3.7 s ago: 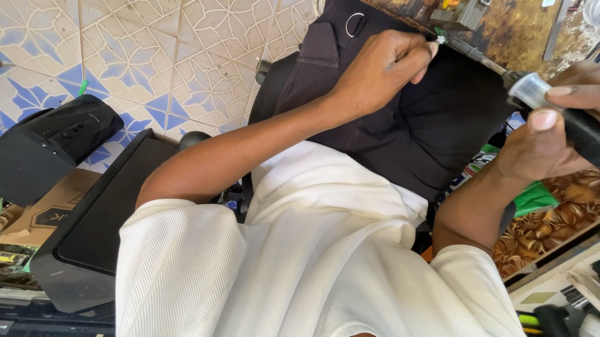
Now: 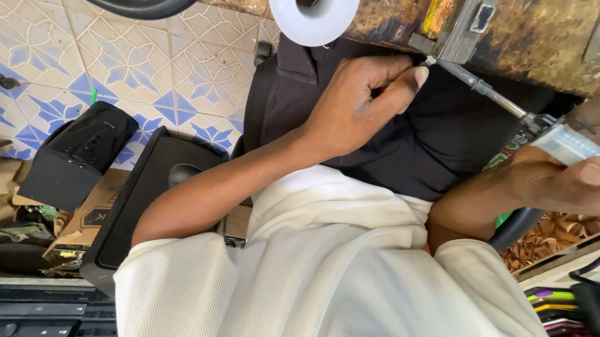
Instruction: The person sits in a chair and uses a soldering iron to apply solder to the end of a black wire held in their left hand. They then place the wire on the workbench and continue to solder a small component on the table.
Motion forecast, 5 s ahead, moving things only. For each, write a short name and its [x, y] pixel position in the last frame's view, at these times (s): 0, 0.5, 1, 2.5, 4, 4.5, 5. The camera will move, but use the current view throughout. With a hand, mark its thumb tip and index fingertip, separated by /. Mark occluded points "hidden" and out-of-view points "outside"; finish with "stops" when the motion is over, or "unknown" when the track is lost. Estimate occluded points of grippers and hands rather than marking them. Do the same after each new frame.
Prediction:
soldering iron: hidden hidden hidden [567, 145] [526, 131] [529, 137] [581, 121]
black wire with small metal connector: [428, 62] [429, 62] [431, 60] [432, 55] [434, 53] [434, 51] [438, 54]
left hand: [421, 72]/[380, 102] [421, 72]/[382, 103] [422, 71]/[385, 105] [422, 66]/[386, 102] [426, 62]/[389, 101] [424, 63]/[388, 101] [433, 65]/[402, 111]

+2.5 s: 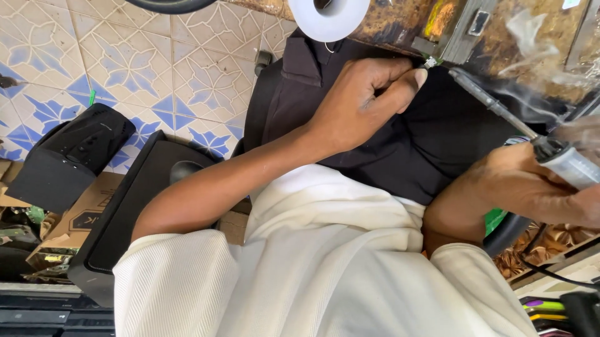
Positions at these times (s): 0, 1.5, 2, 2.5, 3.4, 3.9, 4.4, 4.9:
soldering iron: [551, 151] [514, 139] [517, 143] [562, 127] [547, 108] [542, 110] [529, 126] [527, 125]
left hand: [420, 72]/[387, 105] [424, 69]/[390, 104] [423, 69]/[389, 104] [431, 71]/[401, 114] [448, 72]/[417, 116] stops
right hand: [599, 184]/[576, 177] [552, 164]/[552, 160] [558, 188]/[560, 170] outside/[559, 143] outside/[566, 127] outside/[574, 132] [597, 154]/[555, 155] [592, 156]/[554, 153]

